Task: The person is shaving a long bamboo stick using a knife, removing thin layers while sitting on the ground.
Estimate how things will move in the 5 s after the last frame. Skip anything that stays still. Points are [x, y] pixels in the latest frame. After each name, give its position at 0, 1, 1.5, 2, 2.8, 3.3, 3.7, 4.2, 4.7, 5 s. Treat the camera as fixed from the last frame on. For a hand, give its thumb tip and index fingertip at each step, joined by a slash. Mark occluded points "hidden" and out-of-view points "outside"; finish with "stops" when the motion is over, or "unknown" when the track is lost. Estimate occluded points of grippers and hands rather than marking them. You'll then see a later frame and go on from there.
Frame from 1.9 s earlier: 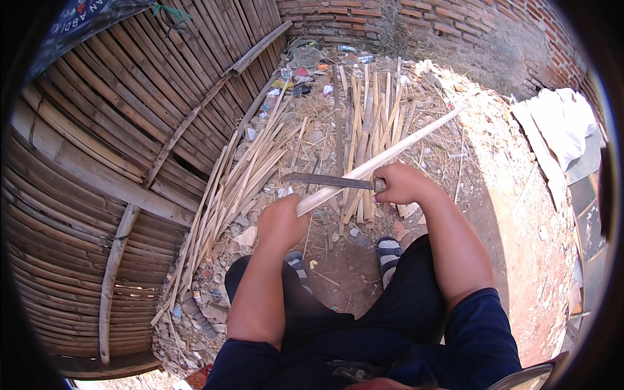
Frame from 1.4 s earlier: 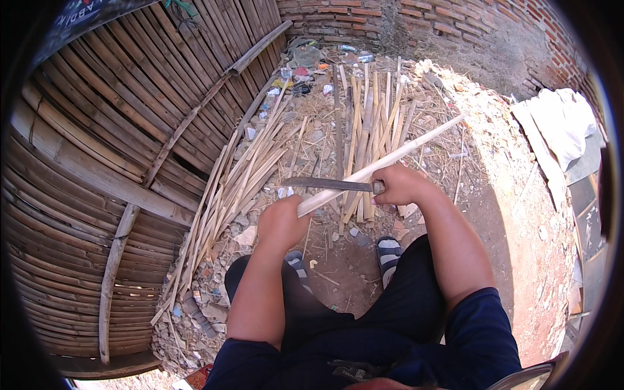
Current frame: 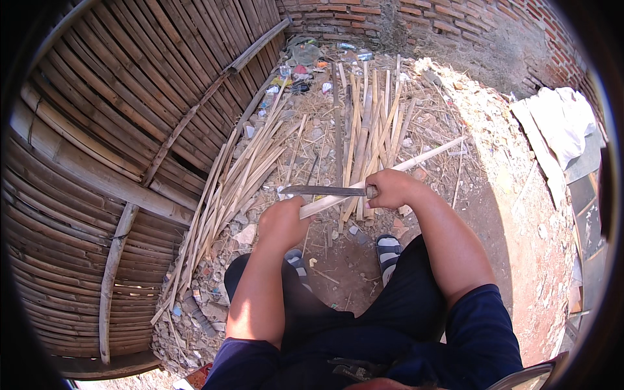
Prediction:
long pale bamboo stick: [369, 182] [373, 173] [373, 158] [377, 156] [374, 159] [377, 156] stops
long steel knife: [331, 190] [335, 183] [339, 172] [349, 157] [332, 180] [335, 178] [353, 149] [355, 145] [339, 164] [349, 155]
left hand: [313, 218]/[303, 212] [312, 216]/[302, 207] [311, 209]/[301, 202] stops
right hand: [371, 208]/[371, 190] [373, 202]/[375, 185] [379, 195]/[382, 179] [386, 187]/[391, 171] [375, 198]/[378, 180] [378, 197]/[381, 180] [387, 182]/[393, 167] [387, 180]/[395, 165] [379, 190]/[383, 174] [385, 185]/[390, 170]

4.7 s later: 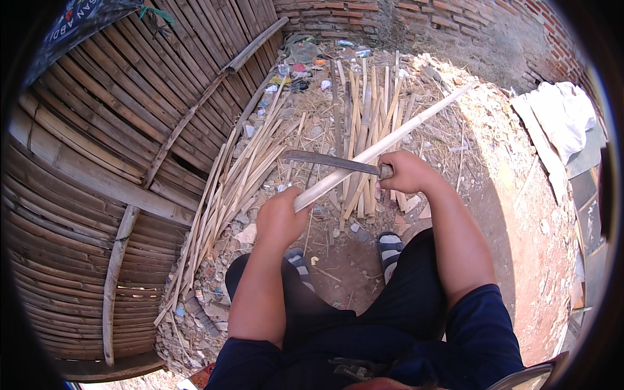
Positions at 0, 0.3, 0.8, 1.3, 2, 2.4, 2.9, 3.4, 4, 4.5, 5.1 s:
long pale bamboo stick: [377, 148] [377, 149] [377, 149] [376, 154] [375, 159] [376, 162] [376, 164] [376, 164] [375, 165] hidden hidden
long steel knife: [339, 162] [349, 153] [347, 154] [340, 166] [337, 172] [336, 175] [336, 177] stops
right hand: [379, 187]/[384, 171] [385, 182]/[391, 167] [383, 184]/[387, 168] [379, 190]/[383, 174] [377, 194]/[379, 176] [376, 196]/[377, 179] stops

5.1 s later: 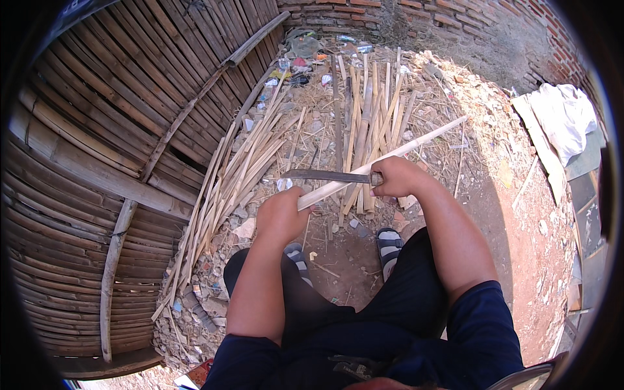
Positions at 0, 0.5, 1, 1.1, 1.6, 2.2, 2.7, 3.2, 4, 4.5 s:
long pale bamboo stick: hidden [376, 162] [375, 165] [375, 166] [375, 167] [372, 160] [372, 158] [368, 127] [374, 139] [373, 139]
long steel knife: [334, 175] [334, 176] [333, 178] [334, 178] [333, 179] [344, 165] [340, 137] [339, 149] [329, 169] [336, 160]
right hand: [374, 195]/[377, 178] [374, 196]/[376, 178] [373, 198]/[378, 181] [373, 198]/[378, 182] [374, 198]/[377, 181] [385, 190]/[387, 172] [379, 170]/[384, 155] [382, 177]/[384, 161] [372, 188]/[376, 170] [378, 184]/[379, 168]

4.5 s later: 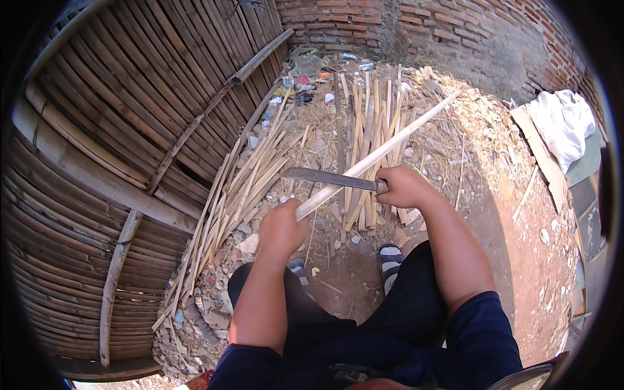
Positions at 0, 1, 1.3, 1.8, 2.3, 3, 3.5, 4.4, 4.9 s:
long pale bamboo stick: [373, 157] [374, 160] [374, 163] [375, 171] [376, 175] [375, 177] [377, 175] [376, 166] [376, 168]
long steel knife: [337, 178] [337, 182] [336, 184] [335, 189] [333, 191] [335, 191] [335, 190] [338, 182] [336, 187]

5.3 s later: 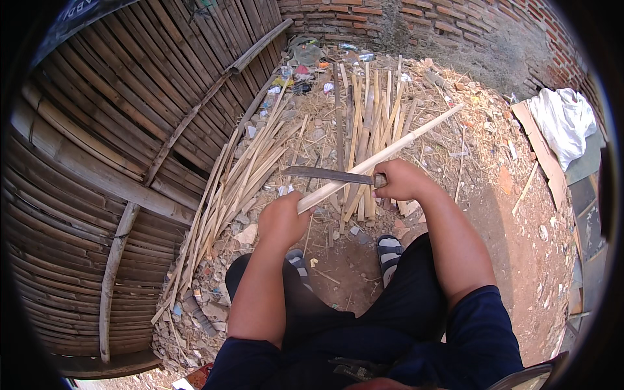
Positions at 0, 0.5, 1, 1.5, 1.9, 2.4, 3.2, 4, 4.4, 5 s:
long pale bamboo stick: [375, 159] [375, 159] [375, 161] [377, 165] [377, 167] [376, 169] [374, 174] [374, 174] [374, 161] [374, 153]
long steel knife: [336, 175] [336, 176] [336, 177] [333, 183] [332, 184] [332, 185] [331, 187] [332, 186] [342, 174] [341, 168]

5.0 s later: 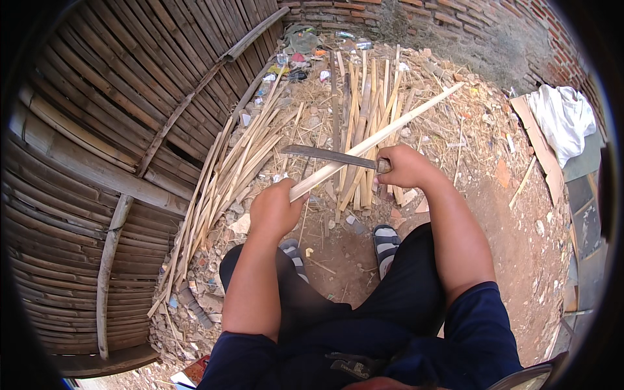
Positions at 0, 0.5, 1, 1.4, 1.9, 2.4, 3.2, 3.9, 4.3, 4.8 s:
long pale bamboo stick: [371, 140] [372, 140] [375, 138] [373, 138] [377, 134] [383, 135] [376, 128] [378, 134] [380, 131] [381, 128]
long steel knife: [337, 156] [344, 148] [350, 138] [324, 170] [330, 158] [348, 131] [323, 165] [323, 170] [358, 120] [374, 108]
left hand: [306, 197]/[295, 191] [307, 196]/[295, 191] [308, 196]/[297, 188] [307, 196]/[295, 190] [310, 196]/[300, 194] [317, 198]/[307, 196] [310, 196]/[300, 194] [310, 196]/[299, 194] [310, 196]/[300, 192] [308, 194]/[298, 189]
right hand: [379, 182]/[384, 165] [381, 177]/[386, 160] [385, 173]/[390, 158] [372, 186]/[375, 171] [377, 180]/[378, 163] [384, 168]/[388, 153] [369, 185]/[372, 167] [370, 184]/[373, 170] [389, 162]/[395, 147] [396, 154]/[404, 144]

